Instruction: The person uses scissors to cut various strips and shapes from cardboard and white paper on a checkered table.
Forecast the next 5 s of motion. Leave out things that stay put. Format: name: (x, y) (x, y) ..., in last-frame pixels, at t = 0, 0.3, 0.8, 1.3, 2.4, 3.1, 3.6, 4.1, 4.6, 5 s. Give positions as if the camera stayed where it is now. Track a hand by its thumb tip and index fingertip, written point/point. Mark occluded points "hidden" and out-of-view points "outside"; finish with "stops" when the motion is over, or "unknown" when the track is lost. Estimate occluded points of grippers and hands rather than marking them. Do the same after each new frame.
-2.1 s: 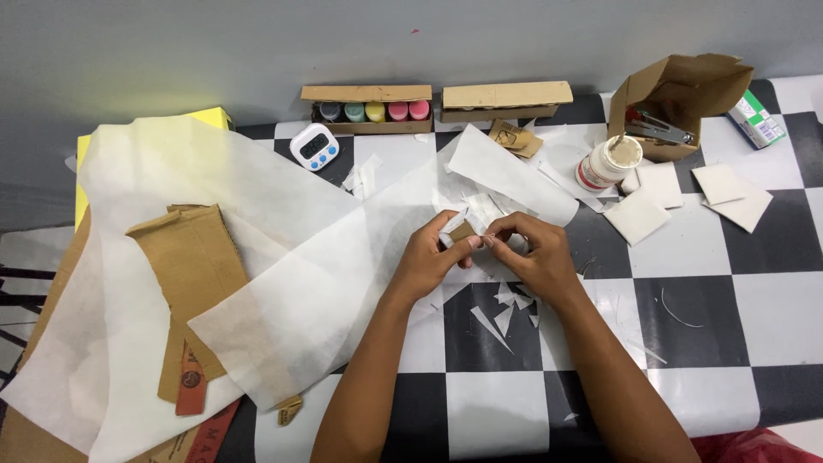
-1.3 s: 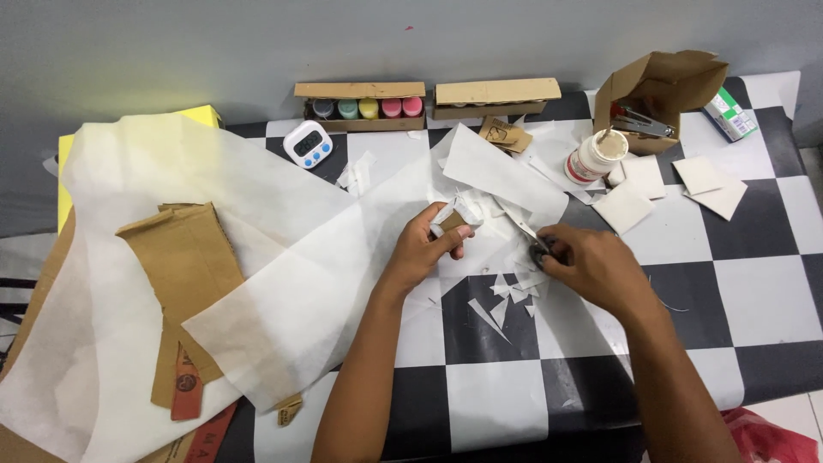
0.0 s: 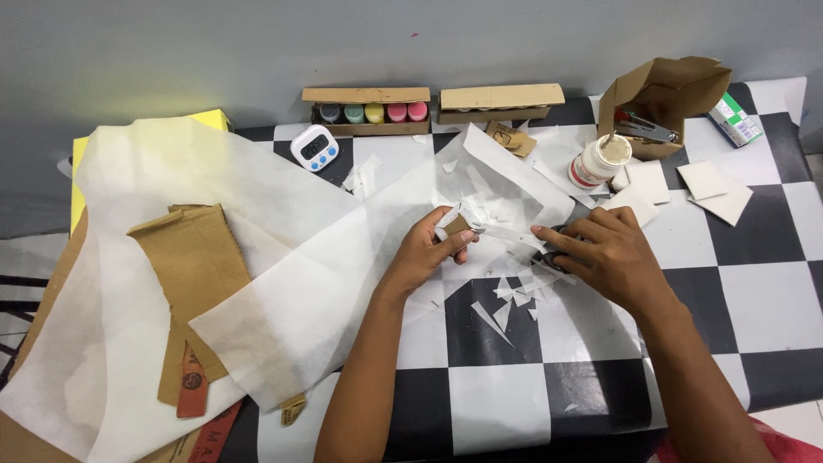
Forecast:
small cardboard square wrapped in white paper: (454, 225) (452, 225) (451, 224) (452, 222) (457, 221) (476, 229) (485, 223) (482, 227) stops
black-handled scissors: (525, 239) (524, 236) (524, 236) (546, 221) hidden hidden hidden hidden hidden hidden
left hand: (471, 235)/(471, 223) (469, 233)/(468, 223) (470, 232)/(468, 221) (467, 229)/(466, 221) (473, 226)/(472, 217) (481, 231)/(479, 234) (461, 219)/(477, 216) (472, 224)/(473, 221) stops
right hand: (556, 256)/(538, 229) (554, 247)/(534, 229) (554, 243)/(533, 229) (566, 243)/(558, 221) (482, 230)/(478, 223) (496, 217)/(496, 215) (499, 221)/(504, 210) (493, 225)/(501, 215) stops

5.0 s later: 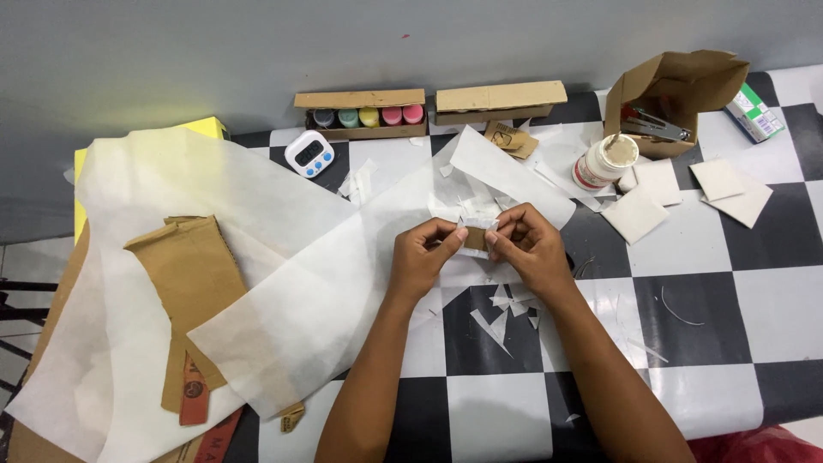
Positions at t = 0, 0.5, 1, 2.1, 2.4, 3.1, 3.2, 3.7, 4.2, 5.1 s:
small cardboard square wrapped in white paper: (476, 238) (475, 238) (480, 234) (466, 231) (463, 228) (457, 221) stops
left hand: (465, 230)/(466, 234) (463, 227)/(465, 233) (468, 237)/(469, 235) (464, 241)/(455, 230) (464, 235)/(452, 232) (459, 228)/(455, 213) stops
right hand: (488, 235)/(494, 224) (488, 236)/(496, 225) (494, 232)/(500, 218) (510, 217)/(512, 204) (612, 141)/(643, 117) (614, 144)/(621, 142) (615, 143)/(620, 143) (618, 140)/(618, 142) (614, 141)/(620, 141) (622, 137)/(625, 140)

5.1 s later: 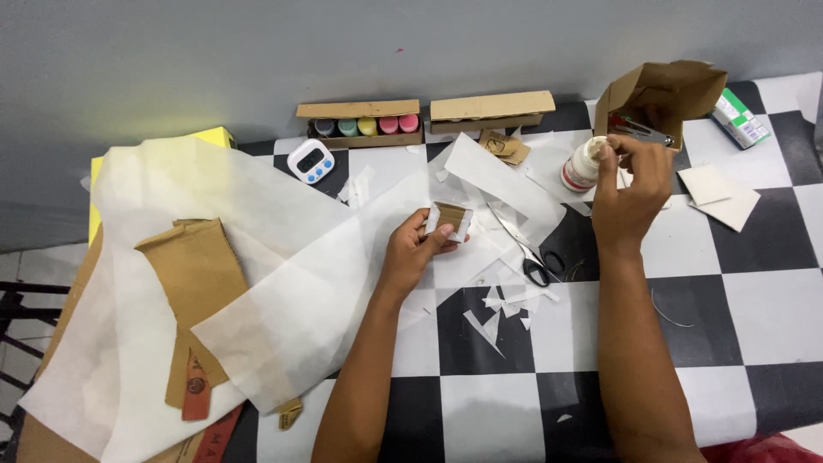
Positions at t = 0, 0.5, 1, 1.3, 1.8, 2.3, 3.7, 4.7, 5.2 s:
wooden glue spreader stick: (601, 150) (660, 151) (475, 207) (468, 204) (468, 202) (467, 204) (475, 201) stops
right hand: (606, 140)/(609, 143) (707, 151)/(705, 154) (512, 201)/(512, 195) (503, 201)/(504, 195) (501, 200)/(502, 193) (500, 202)/(500, 195) (507, 198)/(507, 192) stops

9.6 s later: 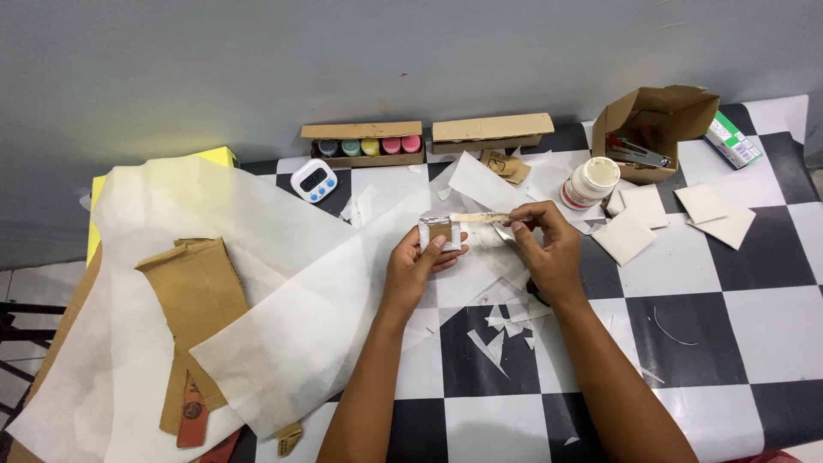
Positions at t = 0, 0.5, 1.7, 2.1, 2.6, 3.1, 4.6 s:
small cardboard square wrapped in white paper: (440, 234) (440, 233) (440, 235) (441, 235) (457, 248) (456, 253) (460, 260)
wooden glue spreader stick: (486, 217) (487, 219) (609, 174) (603, 170) (595, 163) stops
left hand: (443, 236)/(446, 227) (443, 235)/(446, 227) (441, 238)/(450, 230) (445, 240)/(453, 231) (457, 251)/(466, 245) (455, 255)/(465, 248) (457, 255)/(468, 256)
right hand: (516, 221)/(514, 215) (518, 221)/(515, 215) (624, 164)/(625, 163) (586, 158)/(595, 161) (461, 222)/(458, 232) (453, 239)/(454, 239) (456, 249)/(461, 246)

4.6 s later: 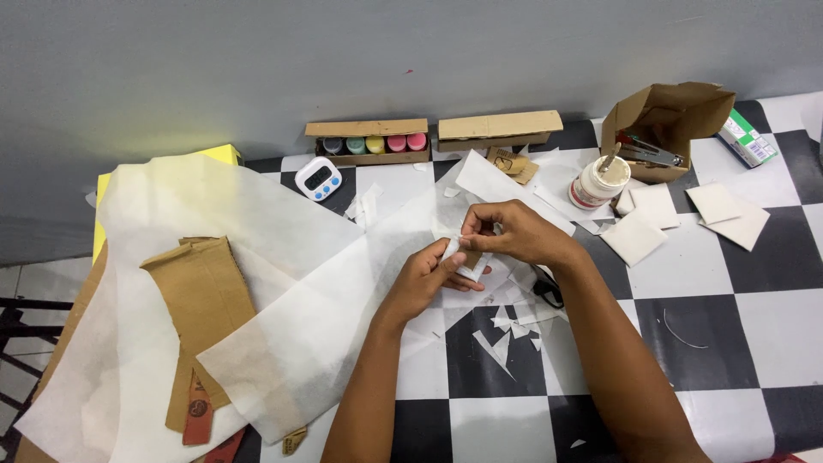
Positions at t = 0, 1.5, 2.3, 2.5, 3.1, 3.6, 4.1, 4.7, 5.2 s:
left hand: (463, 252)/(475, 253) (454, 244)/(465, 252) (456, 247)/(468, 252) (457, 245)/(468, 253) (455, 249)/(464, 253) (463, 250)/(471, 256) (466, 252)/(465, 252) (461, 247)/(460, 246) (459, 248)/(459, 247)

